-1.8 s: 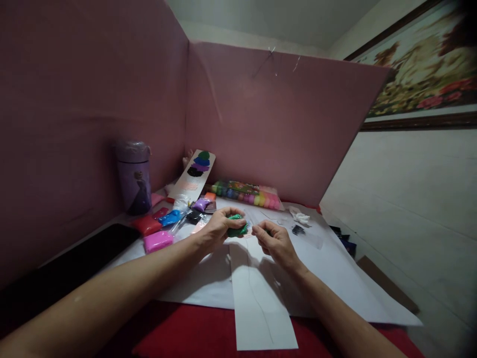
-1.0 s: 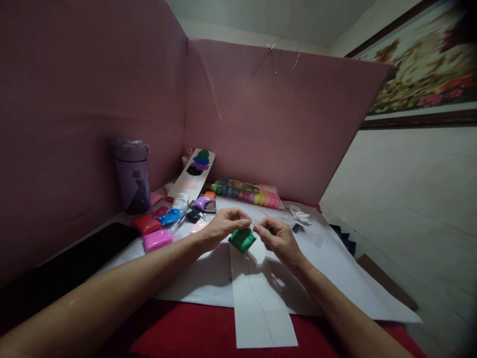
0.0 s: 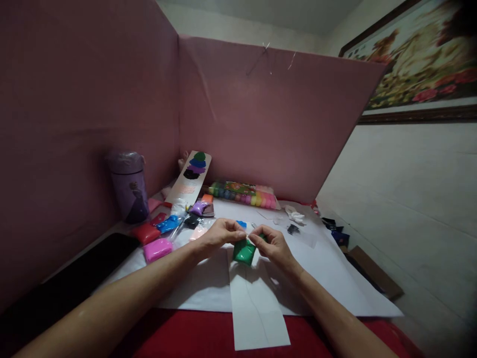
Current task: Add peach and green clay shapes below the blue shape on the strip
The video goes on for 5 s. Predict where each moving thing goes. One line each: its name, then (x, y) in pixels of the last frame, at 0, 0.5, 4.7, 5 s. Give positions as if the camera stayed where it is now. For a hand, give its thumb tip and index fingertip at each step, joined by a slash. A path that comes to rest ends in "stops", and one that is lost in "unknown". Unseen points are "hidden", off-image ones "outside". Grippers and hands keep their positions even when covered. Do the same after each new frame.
bag of green clay: (244, 252) (243, 257) (173, 210) (173, 210)
left hand: (250, 235)/(245, 238) (250, 237)/(247, 240) (288, 278)/(293, 271) (261, 223)/(255, 228)
right hand: (250, 235)/(253, 241) (249, 238)/(252, 246) (255, 229)/(254, 228) (253, 232)/(251, 236)

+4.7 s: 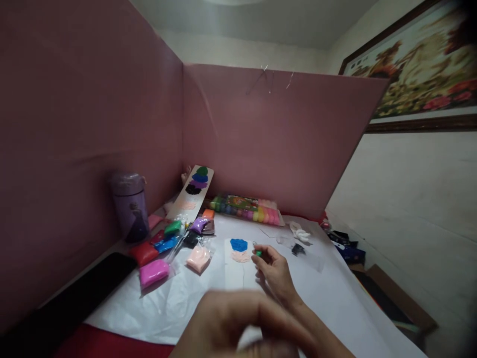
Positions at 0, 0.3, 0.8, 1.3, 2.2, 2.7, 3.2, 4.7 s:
small piece of green clay: (259, 254) (254, 252) (246, 249) (248, 259) (251, 256) (248, 257) (250, 257) (248, 253)
left hand: (279, 332)/(286, 321) (260, 248)/(254, 253) (249, 250)/(245, 247) (250, 255)/(248, 260) (249, 252)/(249, 248) (249, 256)/(249, 257) (252, 255)/(248, 255) (248, 253)/(248, 253)
right hand: (254, 253)/(254, 251) (252, 257)/(250, 262) (250, 262)/(248, 248) (252, 261)/(248, 258) (258, 252)/(255, 251) (252, 258)/(247, 255) (250, 260)/(250, 256) (252, 254)/(248, 250)

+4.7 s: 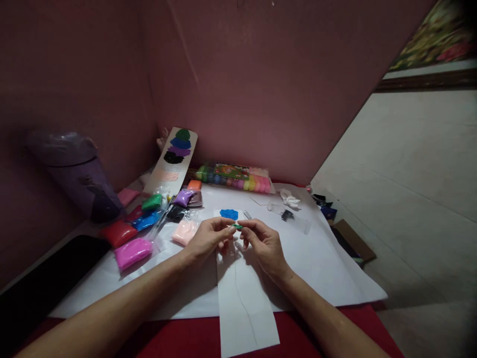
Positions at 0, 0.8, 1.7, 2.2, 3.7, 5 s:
small piece of green clay: (238, 227) (235, 229) (238, 224) (239, 228) (243, 239) (240, 238)
left hand: (238, 227)/(238, 226) (238, 228)/(237, 231) (233, 221)/(230, 222) (239, 227)/(239, 225) (244, 239)/(240, 236) (244, 240)/(242, 240)
right hand: (243, 228)/(238, 224) (241, 235)/(240, 229) (247, 226)/(250, 229) (241, 233)/(241, 230) (249, 233)/(247, 236) (246, 240)/(241, 238)

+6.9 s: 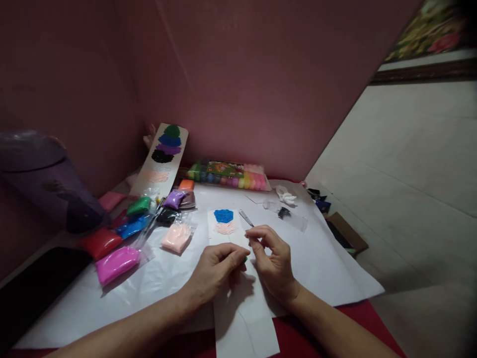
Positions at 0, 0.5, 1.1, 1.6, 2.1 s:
small piece of green clay: (244, 260) (237, 244) hidden hidden (218, 223)
left hand: (247, 249)/(252, 259) (249, 249)/(243, 241) (232, 232)/(230, 230) (221, 222)/(219, 218) (225, 224)/(222, 215)

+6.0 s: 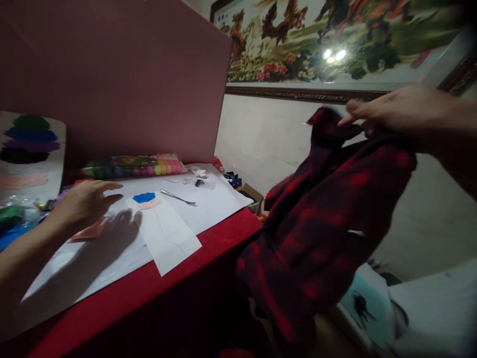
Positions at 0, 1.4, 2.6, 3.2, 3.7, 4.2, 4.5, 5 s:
red and black plaid shirt: (328, 224) (330, 215) hidden hidden hidden outside stops
left hand: (120, 191)/(120, 187) (390, 317)/(353, 279) unknown

